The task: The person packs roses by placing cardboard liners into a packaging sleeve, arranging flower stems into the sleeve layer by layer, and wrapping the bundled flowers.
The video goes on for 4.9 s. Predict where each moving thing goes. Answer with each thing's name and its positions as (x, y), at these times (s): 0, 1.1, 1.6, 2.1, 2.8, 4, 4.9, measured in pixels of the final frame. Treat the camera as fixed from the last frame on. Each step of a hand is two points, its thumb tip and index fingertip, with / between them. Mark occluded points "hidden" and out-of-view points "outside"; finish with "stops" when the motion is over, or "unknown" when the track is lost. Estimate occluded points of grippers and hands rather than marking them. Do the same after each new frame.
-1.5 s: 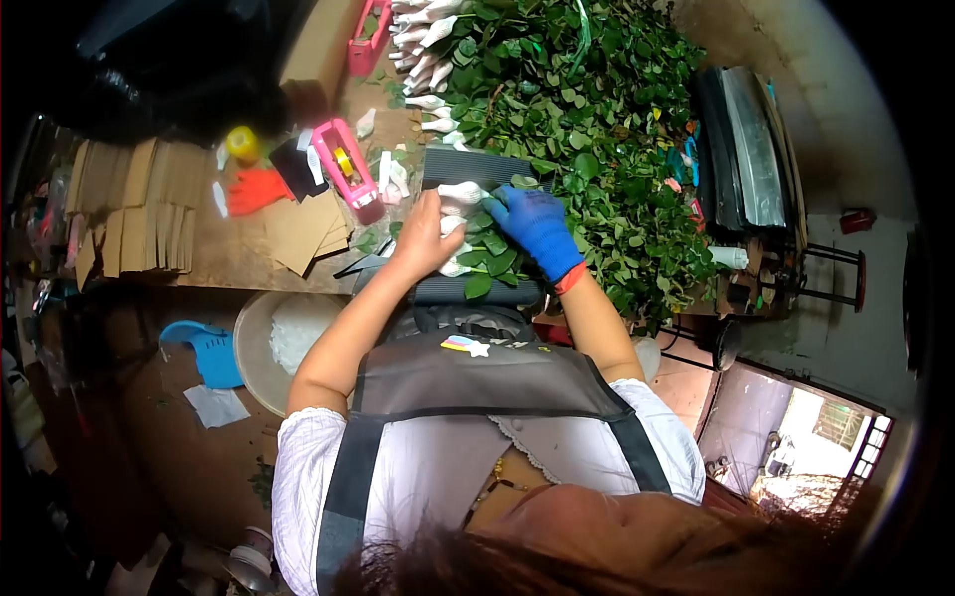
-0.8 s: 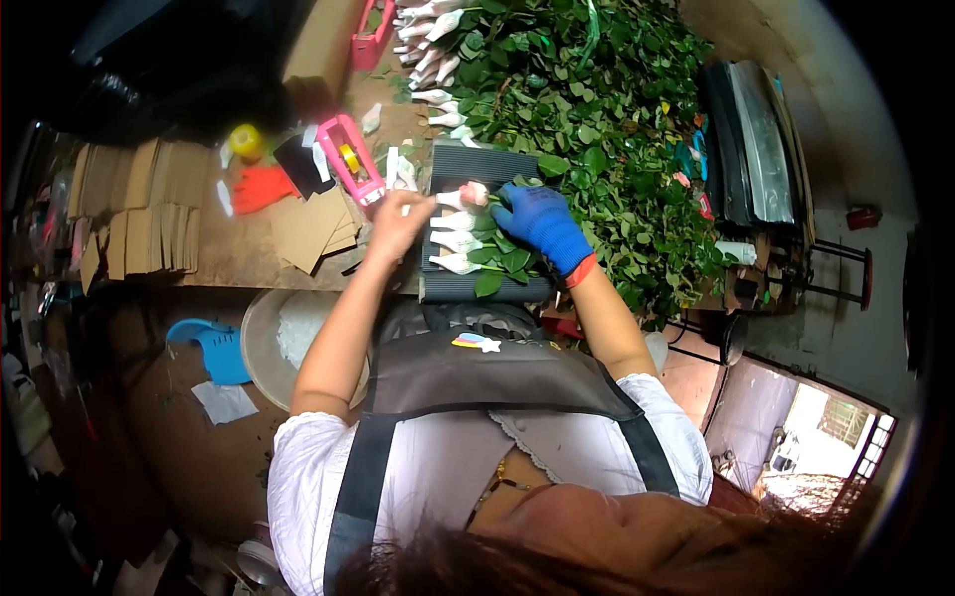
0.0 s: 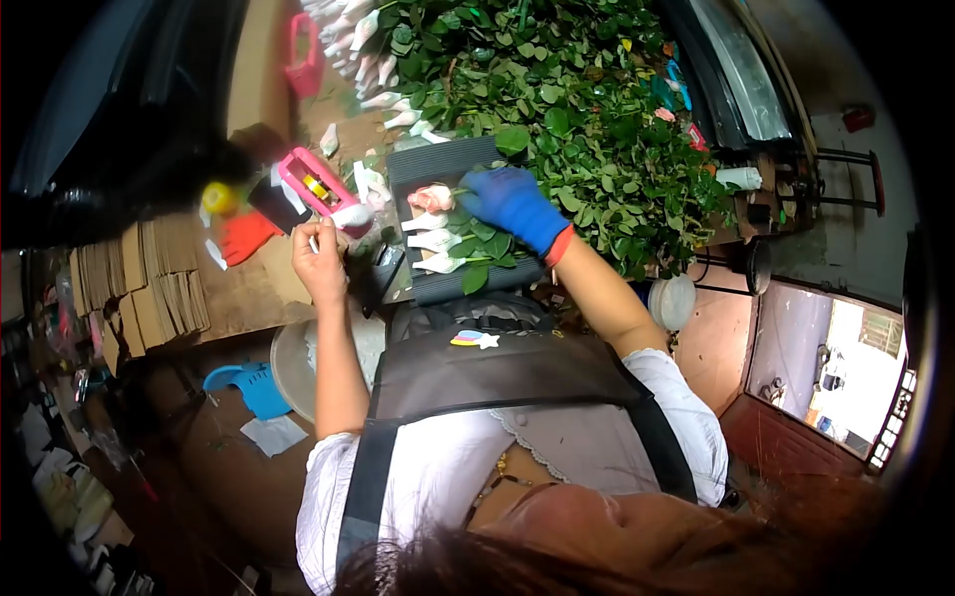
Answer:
white foam bud net: (427, 222) (402, 250) hidden hidden hidden hidden hidden
white foam bud net: (434, 240) (434, 240) (399, 264) hidden hidden hidden hidden
white foam bud net: (439, 262) (439, 262) (440, 263) (351, 304) hidden hidden hidden
left hand: (336, 222)/(335, 232) (416, 238)/(411, 251) (421, 257)/(406, 267) (336, 306)/(330, 314) (443, 270)/(413, 209) (446, 231)/(431, 217) (439, 215)/(424, 196)
right hand: (465, 206)/(470, 189) (470, 232)/(472, 230) (471, 263)/(473, 243) (474, 252)/(479, 249) (464, 251)/(470, 233) (458, 230)/(464, 217) (454, 210)/(457, 197)

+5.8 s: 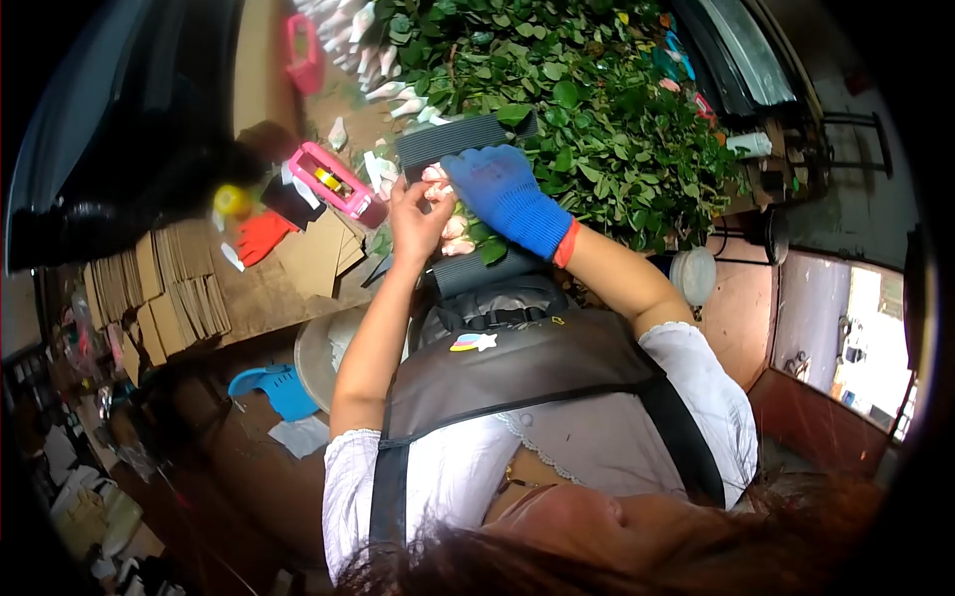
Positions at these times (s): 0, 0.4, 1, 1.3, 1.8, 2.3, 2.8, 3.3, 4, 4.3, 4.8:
brown cardboard liner: (313, 256) (313, 256) (317, 258) (345, 218) (473, 187) (487, 192) (460, 207) (468, 207) (464, 180) (446, 178) hidden
left hand: (452, 199)/(436, 188) (452, 198)/(433, 182) (461, 194)/(437, 180) (459, 188)/(437, 168) (456, 197)/(438, 186) (456, 199)/(433, 184) (397, 207)/(391, 201) (472, 243)/(454, 181) (462, 190)/(449, 169) (472, 265)/(478, 224) (479, 257)/(478, 210)
right hand: (464, 183)/(461, 171) (449, 188)/(446, 179) (310, 250)/(314, 248) (350, 223)/(346, 211) (497, 178)/(505, 191) (498, 178)/(511, 184) (469, 191)/(484, 202) (524, 260)/(538, 269) (479, 203)/(482, 187) (478, 196)/(479, 183) (480, 187)/(466, 182)

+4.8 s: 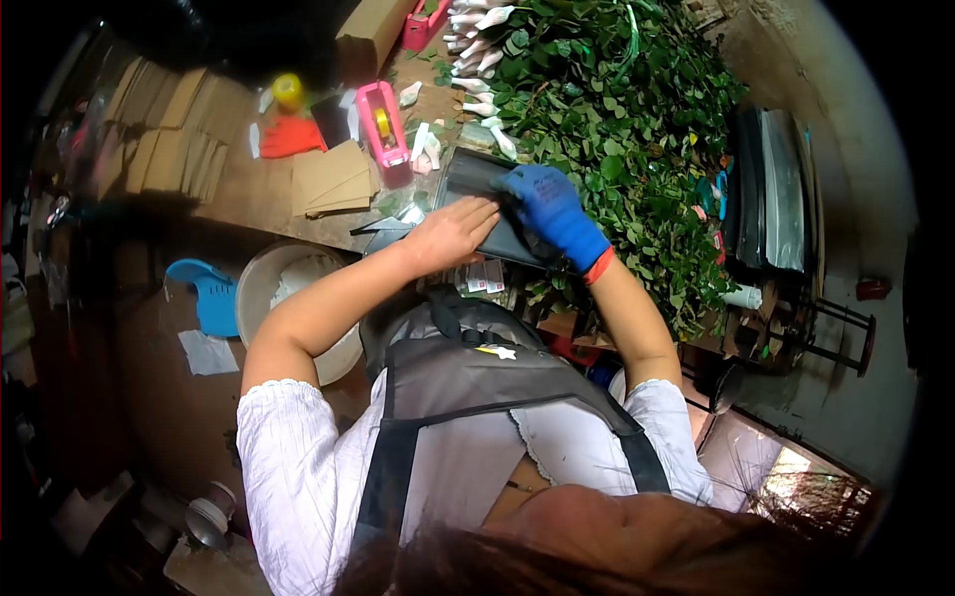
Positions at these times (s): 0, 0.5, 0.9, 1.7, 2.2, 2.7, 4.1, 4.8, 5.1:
black stapler: (385, 234) (385, 234) (409, 220) (432, 201) (423, 196) (432, 182) (552, 235) (561, 263) (566, 264)
left hand: (474, 257)/(498, 214) (439, 256)/(441, 229) (393, 247)/(390, 210) (400, 222)/(405, 203) (398, 226)/(398, 218) (414, 155)/(414, 148) (508, 245)/(526, 184) (516, 254)/(540, 198) (518, 253)/(542, 195)
right hand: (509, 198)/(501, 187) (508, 224)/(495, 195) (512, 226)/(497, 193) (510, 227)/(497, 195) (515, 228)/(496, 193) (513, 228)/(497, 192) (538, 259)/(569, 216) (563, 298)/(588, 271) (564, 303)/(588, 276)

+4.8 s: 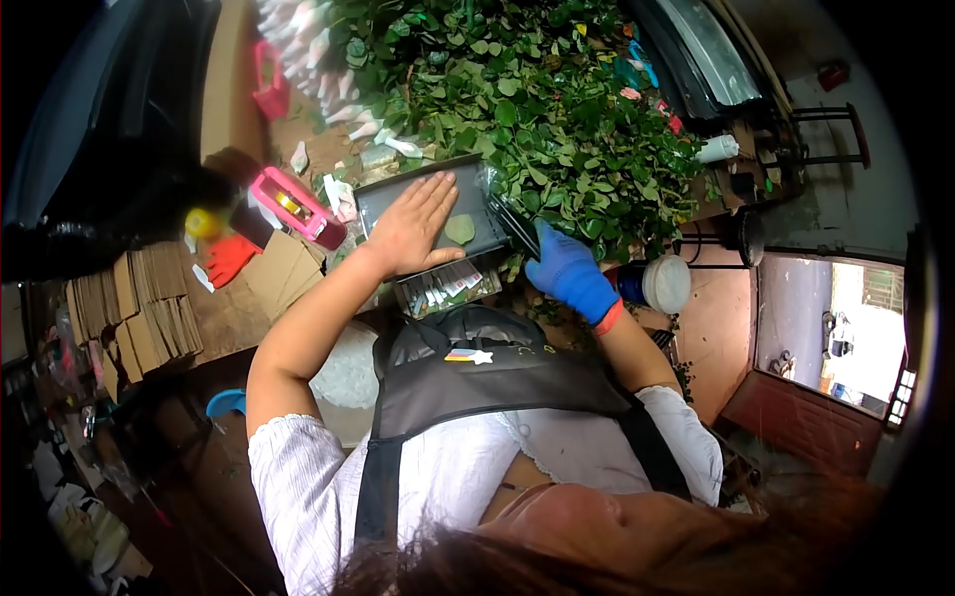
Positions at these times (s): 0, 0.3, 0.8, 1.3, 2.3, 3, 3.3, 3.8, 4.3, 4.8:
black stapler: (515, 228) (518, 227) (516, 226) (514, 220) (361, 255) (356, 270) stops
left hand: (461, 252)/(454, 187) (462, 251)/(452, 185) (460, 252)/(467, 202) (459, 251)/(467, 203) (362, 264)/(343, 243) (331, 238)/(338, 253) (359, 220)/(359, 237) (346, 249)/(324, 250) (358, 278)/(371, 282) (340, 235)/(347, 241)
right hand: (532, 262)/(544, 221) (533, 268)/(544, 227) (526, 263)/(536, 226) (519, 250)/(535, 225) (477, 196)/(472, 171) (493, 234)/(491, 198) (499, 233)/(494, 201) (474, 252)/(467, 222) (361, 266)/(354, 272) (381, 296)/(387, 286)

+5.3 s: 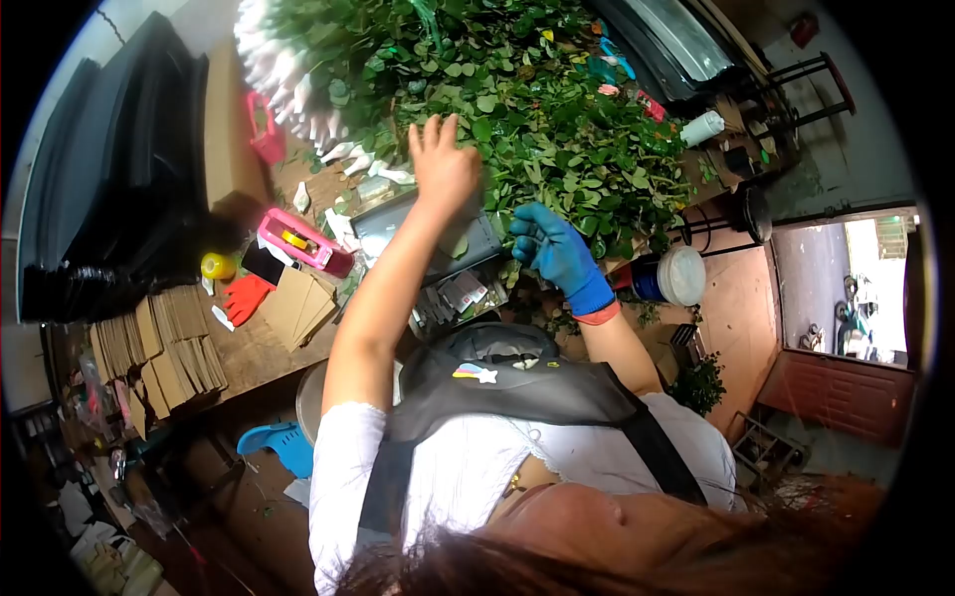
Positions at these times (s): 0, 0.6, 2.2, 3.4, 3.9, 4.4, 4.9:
black corrugated sleeve with rose bundle: (425, 238) (421, 238) (579, 291) (654, 519) (644, 467) (556, 535) (504, 524)
left hand: (471, 159)/(468, 155) (475, 153)/(470, 136) (391, 241)/(496, 222) (673, 456)/(672, 468) (686, 413)/(679, 414) (580, 511)/(569, 502) (496, 444)/(515, 440)
right hand: (532, 210)/(512, 217) (488, 253)/(490, 250) (664, 308)/(651, 273) (628, 554)/(665, 526) (636, 493)/(632, 477) (551, 558)/(549, 553) (499, 537)/(497, 539)

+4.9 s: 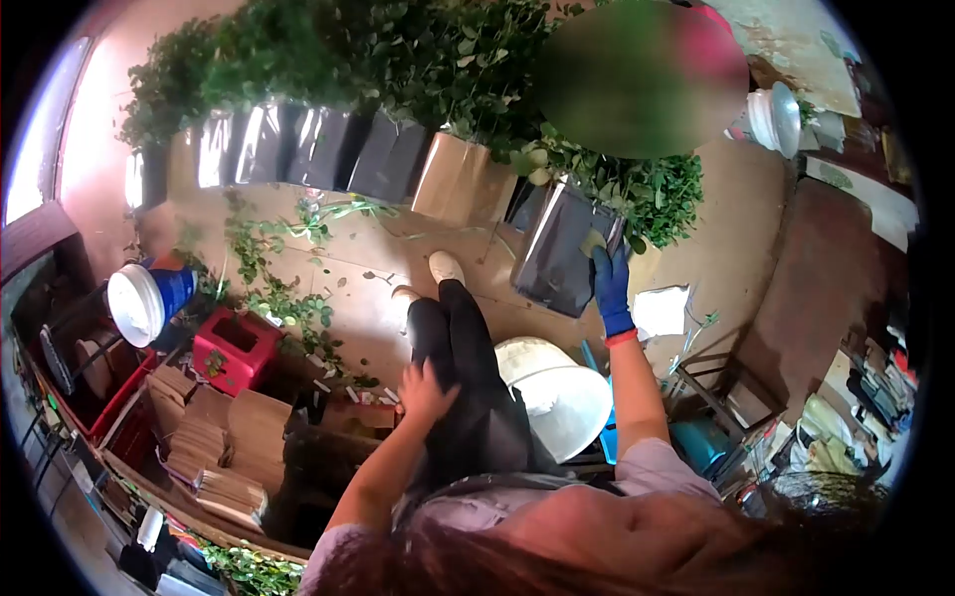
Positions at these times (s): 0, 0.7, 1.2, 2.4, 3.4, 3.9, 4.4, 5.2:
black corrugated sleeve with rose bundle: (567, 249) (512, 206) (512, 206) hidden hidden hidden hidden hidden
left hand: (451, 387)/(426, 358) (453, 394)/(427, 372) (238, 588)/(230, 582) outside outside outside outside outside
right hand: (597, 249)/(604, 231) (491, 255)/(491, 246) (444, 423)/(438, 398) outside outside outside outside outside

